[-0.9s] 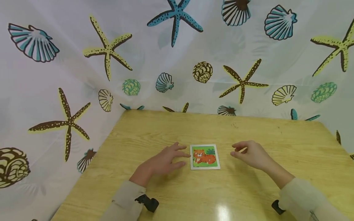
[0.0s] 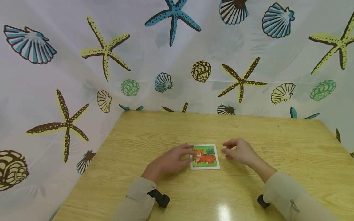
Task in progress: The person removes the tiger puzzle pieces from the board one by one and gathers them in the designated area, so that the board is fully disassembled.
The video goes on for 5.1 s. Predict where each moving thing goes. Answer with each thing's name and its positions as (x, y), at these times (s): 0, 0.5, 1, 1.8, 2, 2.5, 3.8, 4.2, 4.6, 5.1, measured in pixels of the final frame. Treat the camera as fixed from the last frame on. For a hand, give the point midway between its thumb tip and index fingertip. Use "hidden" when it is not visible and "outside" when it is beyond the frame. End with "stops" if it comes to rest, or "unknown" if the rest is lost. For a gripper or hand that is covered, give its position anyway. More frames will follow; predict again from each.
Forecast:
left hand: (183, 153) (188, 151) (190, 151) (194, 153) stops
right hand: (209, 143) (205, 143) (200, 144) (198, 146) (199, 146) (199, 146) (199, 145) (199, 144) (202, 143) (201, 140)

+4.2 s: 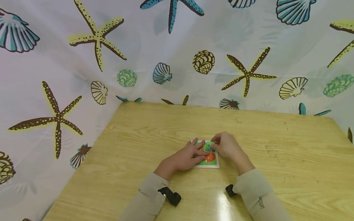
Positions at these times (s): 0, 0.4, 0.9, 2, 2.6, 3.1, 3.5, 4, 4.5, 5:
green puzzle piece with teal leaf: (209, 146) (210, 147) (213, 144) (218, 143) (223, 142) stops
right hand: (199, 140) (202, 140) (201, 137) (207, 137) (212, 137) (214, 138) (214, 140) (214, 140) (214, 138) (210, 138)

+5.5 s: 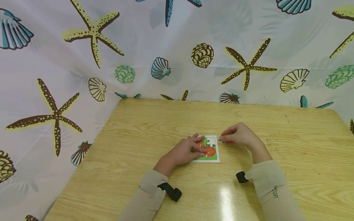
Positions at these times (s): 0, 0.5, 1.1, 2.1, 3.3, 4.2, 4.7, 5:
orange puzzle piece with teal edge: (211, 149) (211, 149) (211, 149) (210, 149) (210, 148) (215, 143) (218, 142) (221, 142)
right hand: (208, 135) (205, 138) (202, 140) (202, 143) (201, 143) (205, 137) (207, 136) (210, 135)

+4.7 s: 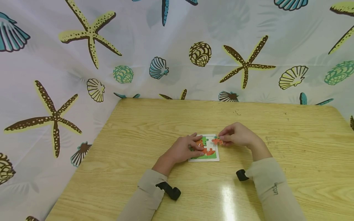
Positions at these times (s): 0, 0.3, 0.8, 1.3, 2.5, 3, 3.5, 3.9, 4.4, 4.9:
orange puzzle piece with teal edge: (217, 141) (220, 141) (224, 140) (226, 138) (234, 137) (235, 138) (236, 138) stops
right hand: (206, 135) (209, 134) (212, 133) (214, 132) (221, 132) (221, 133) stops

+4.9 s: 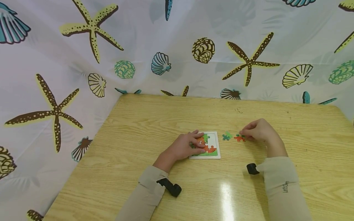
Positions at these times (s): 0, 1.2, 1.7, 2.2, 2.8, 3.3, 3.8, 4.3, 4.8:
right hand: (225, 131) (215, 131) (210, 134) (205, 139) (202, 145) (202, 146) (202, 145) (201, 145) (202, 149)

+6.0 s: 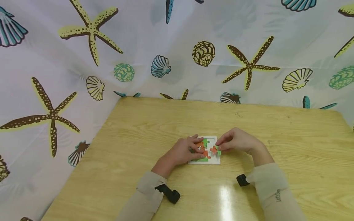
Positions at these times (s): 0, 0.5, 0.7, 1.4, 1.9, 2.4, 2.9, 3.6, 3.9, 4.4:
orange and green corner puzzle piece: (215, 151) (221, 148) (221, 146) (226, 142) (233, 140) (237, 139) (241, 139) (245, 139) (248, 139) (252, 139)
right hand: (204, 143) (210, 142) (210, 140) (213, 135) (218, 134) (222, 133) (225, 133) (230, 132) (233, 132) (236, 133)

